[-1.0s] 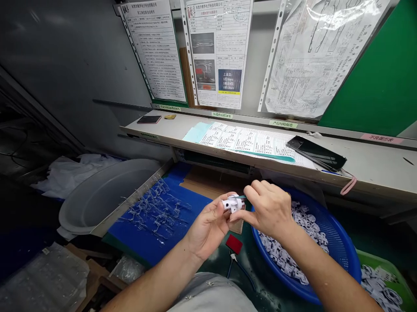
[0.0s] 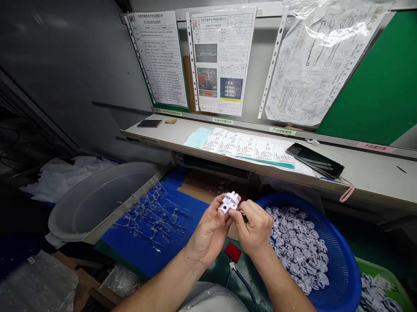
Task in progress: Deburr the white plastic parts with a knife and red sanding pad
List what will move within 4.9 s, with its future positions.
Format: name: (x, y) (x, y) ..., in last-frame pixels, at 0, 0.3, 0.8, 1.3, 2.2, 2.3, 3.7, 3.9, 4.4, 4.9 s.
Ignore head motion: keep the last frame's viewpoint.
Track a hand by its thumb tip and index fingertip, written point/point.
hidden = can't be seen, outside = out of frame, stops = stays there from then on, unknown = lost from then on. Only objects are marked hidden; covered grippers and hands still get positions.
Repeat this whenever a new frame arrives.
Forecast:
white plastic part: (229, 203) (229, 203) (231, 202) (227, 209) (232, 217) (235, 218) (229, 219) (229, 220) (223, 209) (219, 210)
yellow utility knife: (244, 214) (244, 214) (247, 213) (250, 222) (246, 226) (251, 219) (280, 216) (280, 218) hidden hidden
left hand: (223, 207)/(230, 195) (223, 206)/(230, 196) (227, 211)/(229, 194) (230, 221)/(230, 201) (234, 227)/(238, 211) (235, 228)/(242, 213) (228, 221)/(236, 211) (223, 218)/(236, 211) (226, 217)/(226, 201) (226, 224)/(224, 199)
right hand: (233, 208)/(242, 219) (231, 210)/(243, 218) (236, 208)/(237, 215) (237, 219)/(244, 229) (228, 227)/(242, 230) (230, 222)/(236, 219) (234, 225)/(250, 227) (236, 224)/(249, 228) (241, 212)/(252, 236) unknown

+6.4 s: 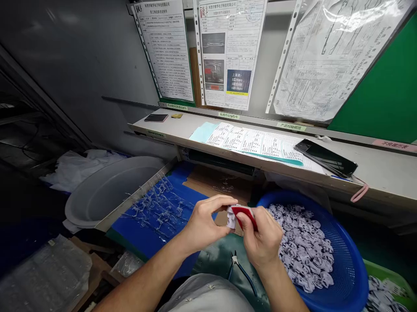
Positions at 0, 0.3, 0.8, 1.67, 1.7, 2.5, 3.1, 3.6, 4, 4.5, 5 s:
white plastic part: (231, 218) (238, 222) (234, 213) (244, 225) (245, 228) (235, 205) (228, 202) (231, 205) (234, 198) (234, 201) (232, 193)
red sanding pad with gray back: (244, 217) (245, 198) (246, 204) (249, 184) (252, 182) (238, 190) (232, 200) (239, 203) (241, 192) (242, 198) (241, 190)
left hand: (233, 226)/(240, 205) (238, 239)/(240, 212) (234, 241)/(233, 198) (242, 249)/(244, 214) (241, 243)/(242, 210) (239, 220)/(237, 195) (236, 217)/(233, 193) (239, 219)/(235, 191) (240, 216)/(237, 191) (237, 205)/(237, 187) (237, 203)/(234, 187)
right hand: (242, 214)/(241, 220) (238, 197)/(246, 212) (244, 196)/(254, 212) (245, 182)/(256, 199) (248, 180)/(258, 198) (243, 211)/(238, 188) (241, 211)/(236, 190) (245, 212)/(238, 193) (246, 212)/(240, 191) (246, 209)/(243, 188) (243, 210)/(241, 189)

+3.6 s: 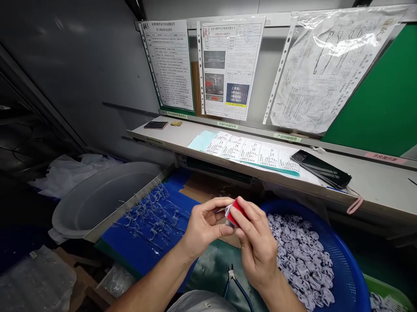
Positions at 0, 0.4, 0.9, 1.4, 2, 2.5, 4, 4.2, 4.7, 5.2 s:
white plastic part: (229, 215) (232, 208) (232, 211) (229, 202) (231, 199) (233, 205) stops
red sanding pad with gray back: (237, 213) (239, 202) (240, 207) (239, 200) (240, 201) (243, 208) (244, 203) (243, 204) (250, 200) (260, 202)
left hand: (236, 229)/(233, 200) (238, 226)/(235, 200) (235, 216)/(235, 196) (234, 213)/(231, 196) (231, 207)/(232, 194) (229, 204)/(233, 192) (239, 211)/(238, 193) (242, 218)/(240, 193) (240, 221)/(235, 174) (234, 214)/(236, 178)
right hand: (242, 222)/(236, 203) (243, 222)/(238, 201) (243, 219)/(241, 197) (240, 220)/(239, 199) (239, 221)/(239, 200) (242, 219)/(243, 199) (247, 216)/(244, 196) (249, 217)/(245, 197) (247, 219)/(240, 202) (256, 215)/(252, 199)

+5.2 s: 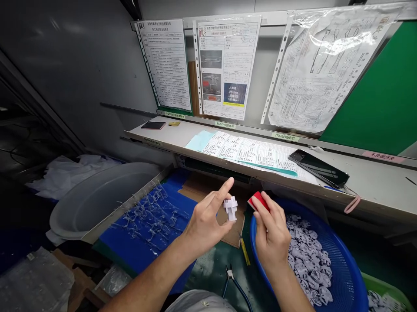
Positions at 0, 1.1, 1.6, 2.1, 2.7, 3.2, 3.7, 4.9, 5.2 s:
white plastic part: (231, 208) (229, 216) (224, 210) (219, 204) (225, 199) (225, 207) (228, 203) (228, 192) (224, 192)
red sanding pad with gray back: (257, 202) (236, 213) (227, 207) (227, 209) (233, 208) (232, 203) (236, 198) (238, 201) (246, 212)
left hand: (231, 214)/(233, 179) (232, 230)/(222, 175) (237, 236)/(227, 177) (225, 216)/(218, 175) (227, 211)/(229, 188) (230, 221)/(231, 195) (233, 216)/(232, 193) (224, 201)/(228, 189) (219, 198)/(225, 188)
right hand: (254, 215)/(249, 199) (240, 233)/(234, 207) (236, 225)/(226, 203) (233, 226)/(230, 200) (234, 230)/(237, 206) (235, 221)/(233, 199) (239, 217)/(236, 195) (238, 219)/(238, 198) (241, 231)/(240, 209)

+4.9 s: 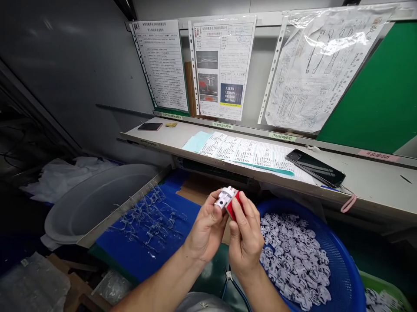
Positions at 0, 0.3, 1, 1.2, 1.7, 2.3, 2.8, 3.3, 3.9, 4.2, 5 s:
white plastic part: (225, 198) (221, 197) (228, 210) (232, 211) (232, 214) (229, 211) (226, 201) (226, 203) (232, 220) (229, 218) (220, 209)
red sanding pad with gray back: (235, 206) (243, 218) (240, 204) (240, 205) (240, 206) (254, 196) (236, 204) (242, 214) (248, 224) (253, 221) (236, 223)
left hand: (220, 206)/(226, 193) (216, 203)/(222, 193) (229, 211)/(234, 200) (234, 217)/(233, 201) (238, 227)/(236, 201) (233, 226)/(225, 185) (226, 210)/(225, 189) (223, 216)/(223, 194) (234, 235)/(231, 204) (231, 232)/(231, 203) (218, 228)/(221, 199)
right hand: (235, 225)/(235, 203) (239, 237)/(237, 215) (238, 222)/(237, 200) (242, 221)/(240, 200) (246, 225)/(241, 205) (252, 213)/(249, 193) (233, 222)/(237, 201) (247, 221)/(239, 212) (257, 221)/(247, 212) (258, 233)/(253, 217) (241, 229)/(236, 218)

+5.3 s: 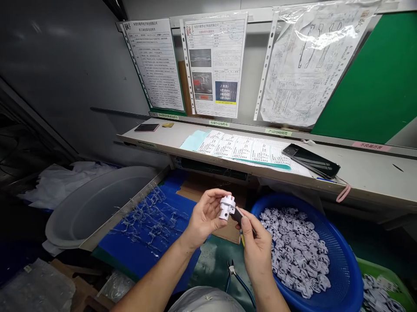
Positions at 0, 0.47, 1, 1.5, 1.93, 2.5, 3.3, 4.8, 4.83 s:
white plastic part: (227, 207) (224, 212) (226, 211) (225, 210) (229, 206) (227, 201) (235, 214) (221, 207) (221, 207)
red sanding pad with gray back: (238, 216) (246, 205) (251, 199) (244, 207) (240, 202) (231, 218) (234, 248) (216, 260) (216, 260)
left hand: (229, 222)/(226, 194) (225, 229)/(226, 198) (225, 228)/(225, 201) (224, 223)/(226, 198) (224, 217)/(227, 196) (222, 213)/(225, 191) (230, 228)/(230, 196) (224, 219)/(223, 197) (224, 218)/(223, 196)
right hand: (243, 219)/(236, 209) (246, 218)/(241, 205) (248, 217)/(242, 202) (248, 213)/(241, 196) (237, 225)/(235, 208) (238, 226)/(231, 211) (235, 223)/(226, 219) unknown

